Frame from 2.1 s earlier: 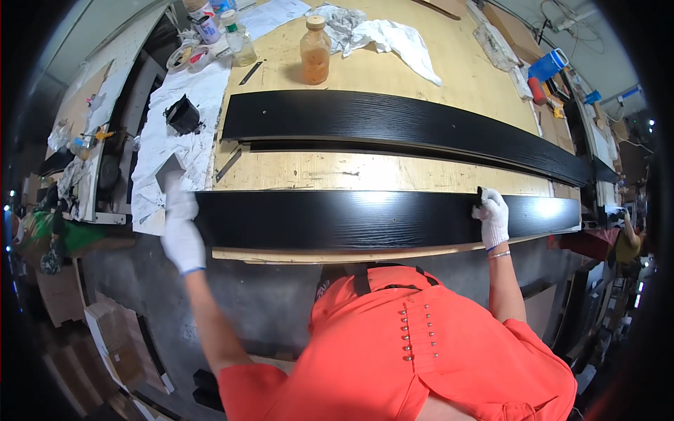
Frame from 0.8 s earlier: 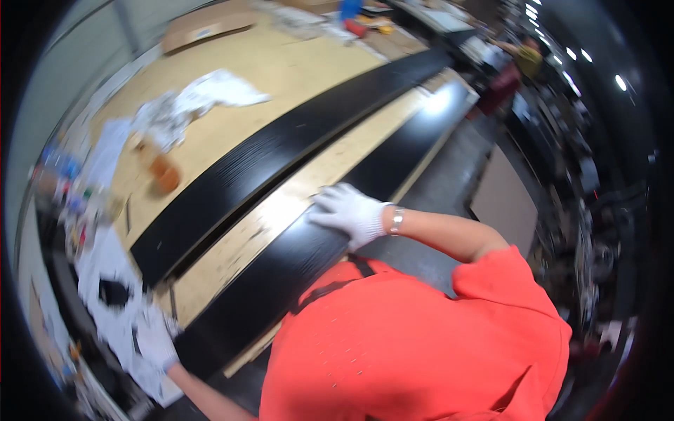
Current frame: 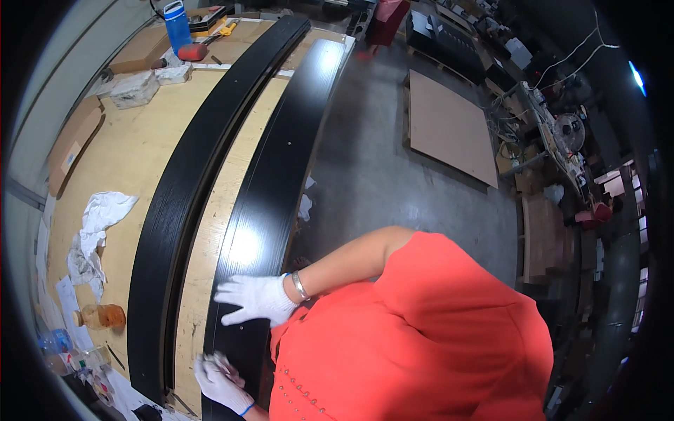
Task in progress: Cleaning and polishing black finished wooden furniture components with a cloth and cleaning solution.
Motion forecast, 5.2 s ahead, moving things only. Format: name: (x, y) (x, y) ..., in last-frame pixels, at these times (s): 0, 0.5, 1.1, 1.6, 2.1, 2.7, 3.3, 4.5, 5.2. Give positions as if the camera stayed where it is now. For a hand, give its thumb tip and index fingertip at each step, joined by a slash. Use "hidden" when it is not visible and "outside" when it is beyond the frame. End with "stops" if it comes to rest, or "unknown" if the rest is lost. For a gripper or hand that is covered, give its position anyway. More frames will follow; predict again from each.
long black wooden board: (260, 219) (260, 219) (260, 219) (260, 219) (260, 219) (260, 219) (260, 219) (285, 243) (284, 238)
small stained white rag: (220, 365) (224, 274) (255, 187) (247, 190) (193, 261) (214, 273) (213, 267) (212, 276) (214, 278)
small black-tipped sponge applicator: hidden hidden hidden hidden (186, 317) (261, 182) (247, 185) (248, 190) (249, 177)
left hand: (212, 354)/(211, 354) (230, 307)/(208, 300) (197, 387)/(190, 386) (173, 404)/(168, 405) (204, 326)/(188, 321) (197, 280)/(198, 272) (235, 291)/(214, 273) (233, 298)/(209, 290) (235, 298)/(211, 291)
right hand: (272, 328)/(226, 321) (241, 294)/(236, 292) (270, 201)/(259, 196) (260, 195)/(249, 192) (197, 332)/(183, 314) (263, 193)/(259, 181) (255, 189)/(248, 184) (259, 189)/(250, 196) (260, 170)/(256, 178)

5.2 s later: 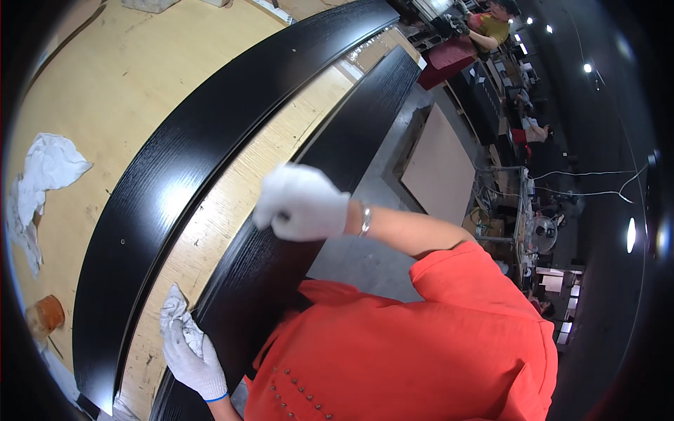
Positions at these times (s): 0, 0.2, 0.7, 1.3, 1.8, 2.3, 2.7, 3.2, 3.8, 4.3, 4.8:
long black wooden board: (263, 268) (267, 260) (272, 247) (245, 278) (186, 391) stops
small stained white rag: (180, 316) (181, 317) (182, 314) (175, 311) (152, 323) stops
small black-tipped sponge applicator: (261, 217) (300, 140) (297, 149) (210, 241) (144, 395) outside (96, 411) (93, 407) (94, 403) (109, 414) (150, 392)
left hand: (202, 337)/(172, 322) (201, 339)/(173, 322) (199, 335)/(174, 320) (191, 318)/(174, 302) unknown
right hand: (281, 213)/(272, 223) (306, 141)/(304, 147) (304, 155)/(297, 153) (230, 229)/(205, 239) (140, 393)/(135, 386) (109, 417)/outside (89, 403)/(98, 410) unknown

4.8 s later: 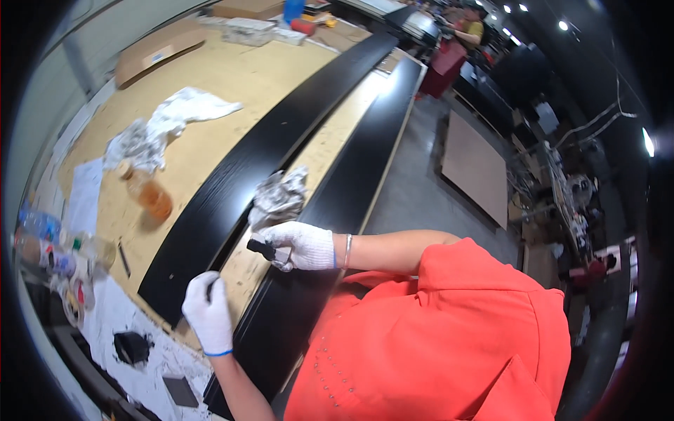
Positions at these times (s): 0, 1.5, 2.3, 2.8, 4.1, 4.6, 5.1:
small stained white rag: (278, 197) (276, 225) (278, 223) (283, 207) (387, 71) (358, 112) (340, 145)
small black-tipped sponge applicator: (264, 249) (343, 143) (361, 111) (379, 88) (394, 65) stops
left hand: (218, 284)/(214, 277) (284, 251)/(275, 239) (288, 249)/(278, 235) (283, 236)/(266, 226) (387, 74)/(384, 74) (362, 121)/(356, 122) (340, 162)/(333, 162)
right hand: (263, 236)/(255, 243) (349, 146)/(347, 148) (365, 113)/(364, 116) (380, 88)/(382, 91) (393, 66)/(394, 64) (398, 63)/(398, 63) (401, 64)/(398, 62)

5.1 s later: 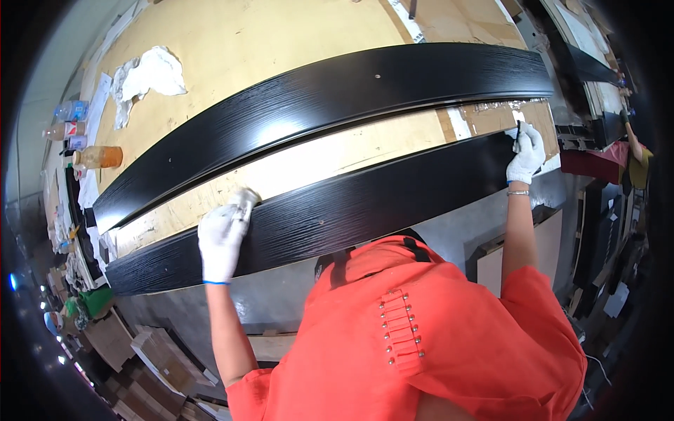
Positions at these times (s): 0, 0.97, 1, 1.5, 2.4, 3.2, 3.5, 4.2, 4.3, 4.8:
long black wooden board: (284, 229) (284, 229) (284, 229) (284, 229) (284, 229) (284, 229) (284, 229) (247, 239) (235, 239) (230, 242)
small stained white rag: (243, 203) (194, 210) (219, 199) (314, 170) (467, 118) (240, 184) (186, 208) (137, 251) (139, 249) (140, 245)
small black-tipped sponge applicator: (519, 131) (507, 124) (506, 122) (495, 122) (510, 118) (524, 118) (468, 131) (177, 230) (159, 243) (173, 240)
left hand: (230, 220)/(227, 213) (199, 218)/(203, 209) (216, 214)/(222, 205) (301, 181)/(298, 170) (469, 123)/(467, 117) (338, 142)/(325, 140) (174, 203)/(184, 195) (127, 253)/(128, 245) stops
right hand: (522, 131)/(522, 124) (512, 128)/(511, 124) (508, 122)/(506, 119) (497, 129)/(495, 126) (510, 120)/(512, 123) (523, 121)/(523, 125) (464, 135)/(466, 135) (179, 235)/(180, 236) (161, 249)/(162, 248) (173, 246)/(170, 234)

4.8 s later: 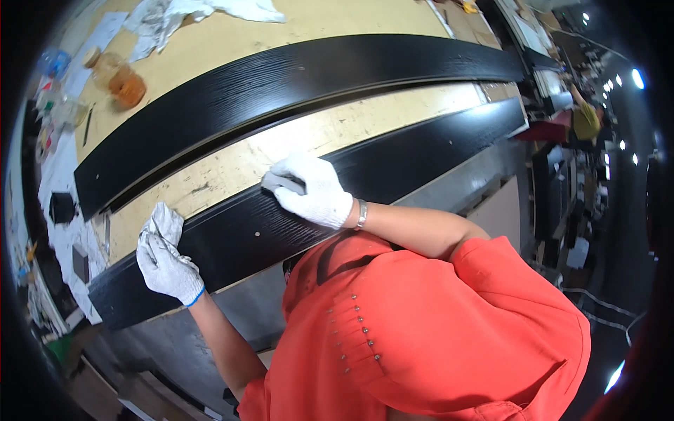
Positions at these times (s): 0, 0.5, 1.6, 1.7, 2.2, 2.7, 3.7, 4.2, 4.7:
long black wooden board: (353, 179) (322, 198) (235, 232) (244, 231) (276, 212) stops
small stained white rag: (165, 226) (154, 263) (119, 299) (121, 292) (133, 258) (161, 239) (247, 187) (409, 126) (305, 172)
small black-tipped sponge applicator: (276, 183) (276, 179) (160, 234) (188, 217) (208, 201) (286, 164) (460, 106) (447, 120) (452, 120)
left hand: (150, 234)/(145, 222) (142, 273)/(138, 254) (112, 315)/(112, 310) (114, 308)/(112, 302) (121, 271)/(117, 262) (149, 251)/(145, 239) (240, 200)/(233, 186) (405, 136)/(409, 123) (272, 179)/(279, 170)
right hand: (276, 192)/(268, 176) (281, 183)/(275, 174) (164, 242)/(166, 237) (185, 219)/(186, 214) (210, 214)/(213, 208) (287, 177)/(290, 171) (460, 110)/(462, 113) (447, 122)/(447, 117) (453, 124)/(450, 115)

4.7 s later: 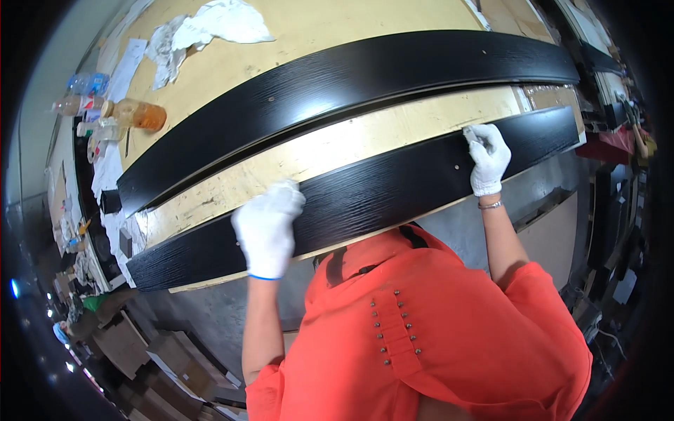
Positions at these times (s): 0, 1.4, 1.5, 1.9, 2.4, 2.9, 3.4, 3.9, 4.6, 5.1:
long black wooden board: (358, 200) (289, 228) (289, 228) (367, 199) (408, 167) stops
small stained white rag: (284, 197) (128, 259) (123, 265) (318, 187) (425, 168) (392, 135) (322, 151) (258, 170) (127, 254) (152, 247)
small black-tipped sponge applicator: (472, 135) (513, 128) (509, 122) (485, 121) (475, 124) (453, 118) (444, 114) (464, 117) (198, 202) (136, 217)
left hand: (251, 204)/(259, 195) (129, 261)/(128, 256) (122, 271)/(120, 270) (314, 202)/(319, 196) (407, 177)/(424, 173) (399, 141)/(392, 141) (333, 140)/(325, 133) (278, 172)/(274, 176) (134, 259)/(132, 252) (143, 237)/(146, 235)
right hand: (472, 140)/(470, 129) (518, 124)/(513, 115) (513, 118)/(508, 112) (491, 122)/(487, 116) (474, 127)/(468, 122) (448, 123)/(447, 117) (437, 118)/(438, 113) (453, 124)/(454, 119) (199, 201)/(194, 191) (153, 237)/(152, 233)

